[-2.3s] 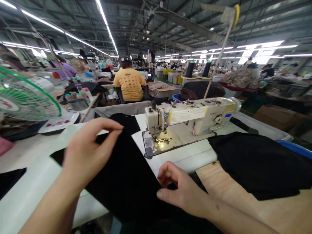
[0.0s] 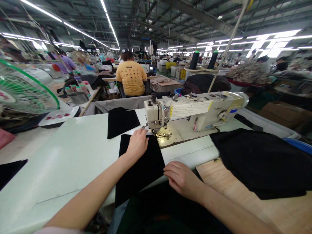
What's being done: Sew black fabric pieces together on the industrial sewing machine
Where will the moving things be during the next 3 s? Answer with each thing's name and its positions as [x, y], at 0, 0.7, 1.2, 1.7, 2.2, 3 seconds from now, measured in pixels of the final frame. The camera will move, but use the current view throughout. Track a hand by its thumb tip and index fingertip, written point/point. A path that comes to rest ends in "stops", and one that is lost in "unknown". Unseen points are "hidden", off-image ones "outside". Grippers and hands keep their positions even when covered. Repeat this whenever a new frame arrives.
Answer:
black fabric piece: [140, 166] [136, 138] [132, 129] [122, 134] [127, 132] [127, 132]
left hand: [149, 140]/[152, 137] [154, 153]/[157, 150] [151, 139]/[152, 134] [139, 137]/[141, 137] [147, 129]/[147, 125] [145, 142]/[146, 125]
right hand: [169, 177]/[163, 177] [161, 151]/[156, 150] [161, 148]/[156, 145] [228, 143]/[228, 140] [232, 147]/[232, 144] [233, 146]/[232, 144]

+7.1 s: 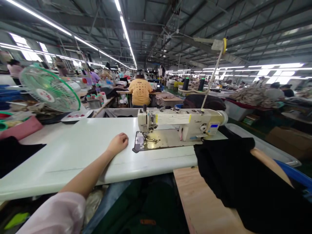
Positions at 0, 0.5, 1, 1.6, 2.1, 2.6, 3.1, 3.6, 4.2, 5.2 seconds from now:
black fabric piece: hidden hidden hidden [141, 144] [94, 113] [116, 161] [121, 154] [118, 153] [126, 153] [127, 152]
left hand: [127, 139]/[129, 141] [128, 139]/[129, 141] [149, 153]/[154, 148] [123, 126]/[121, 130] unknown

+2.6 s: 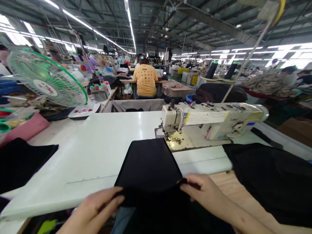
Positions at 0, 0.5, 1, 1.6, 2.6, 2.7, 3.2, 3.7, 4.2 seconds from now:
black fabric piece: [150, 172] [147, 158] [150, 162] [162, 163] [163, 162] [163, 162] [163, 162] [163, 159] [168, 158]
right hand: [179, 185]/[181, 192] [164, 147]/[164, 148] [171, 148]/[170, 144] [187, 149]/[184, 149] [190, 148]/[190, 146] [190, 147]/[190, 147] [190, 148]/[190, 148] [191, 146]/[191, 145] [193, 142]/[194, 144]

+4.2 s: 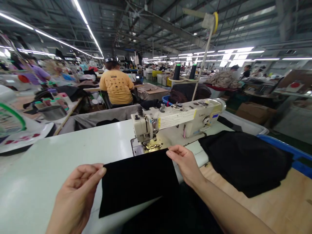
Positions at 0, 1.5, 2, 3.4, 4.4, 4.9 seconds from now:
black fabric piece: [139, 182] [131, 194] [130, 188] [124, 150] [112, 148] [110, 144]
left hand: [110, 171]/[94, 173] [141, 152]/[139, 151] [142, 148]/[140, 144] [144, 163]/[148, 161] [121, 152]/[125, 149] [135, 150]/[134, 140]
right hand: [167, 152]/[169, 152] [162, 193]/[158, 198] [162, 192]/[158, 196] [152, 160]/[148, 159] [221, 155]/[224, 157] [232, 149]/[232, 151]

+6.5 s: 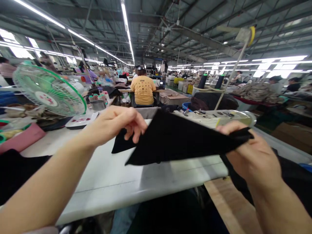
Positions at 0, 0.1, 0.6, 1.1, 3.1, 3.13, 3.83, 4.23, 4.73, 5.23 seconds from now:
black fabric piece: [124, 142] [124, 142] [127, 134] [129, 134] [132, 136] stops
black fabric piece: [180, 138] [174, 182] [147, 168] [143, 162] [164, 193] [164, 190] [158, 166] [173, 173] [176, 160] [177, 161]
left hand: [142, 112]/[143, 127] [143, 123]/[144, 132] [143, 136]/[142, 134] [144, 131]/[144, 127] [132, 214]/[133, 209] [132, 214]/[133, 209] [144, 150]/[141, 153] [150, 157]/[145, 156] [149, 149]/[150, 150] [152, 148]/[150, 148]
right hand: [215, 144]/[213, 144] [198, 160]/[194, 161] [148, 151]/[143, 147] [146, 143]/[145, 143] [207, 200]/[212, 216] [203, 195]/[211, 212] [173, 150]/[172, 152] [194, 165]/[194, 165] [204, 151]/[203, 147] [204, 147]/[204, 146]

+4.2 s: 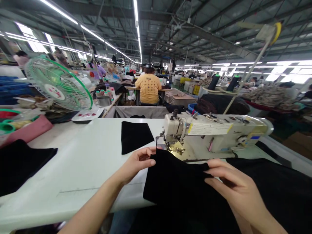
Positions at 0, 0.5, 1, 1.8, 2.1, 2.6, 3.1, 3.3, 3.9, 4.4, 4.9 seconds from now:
black fabric piece: [180, 183] [184, 168] [185, 169] [180, 168] [183, 167] [186, 167] [151, 158] [141, 177] [149, 180] [151, 175] [153, 169]
left hand: [155, 162]/[150, 160] [155, 154]/[155, 155] [159, 153]/[156, 152] [157, 149]/[152, 151] [156, 150]/[148, 151] [159, 151]/[148, 151] [150, 128]/[148, 124] [159, 140]/[161, 142] [164, 148]/[164, 147] [166, 146]/[166, 143] [170, 195]/[176, 192]
right hand: [205, 177]/[205, 177] [215, 160]/[213, 155] [216, 157]/[214, 154] [213, 158]/[213, 156] [214, 158]/[213, 158] [217, 155]/[218, 156] [187, 189]/[188, 187] [173, 192]/[171, 192] [181, 194]/[176, 196] [180, 192]/[176, 193] [183, 195]/[175, 192]

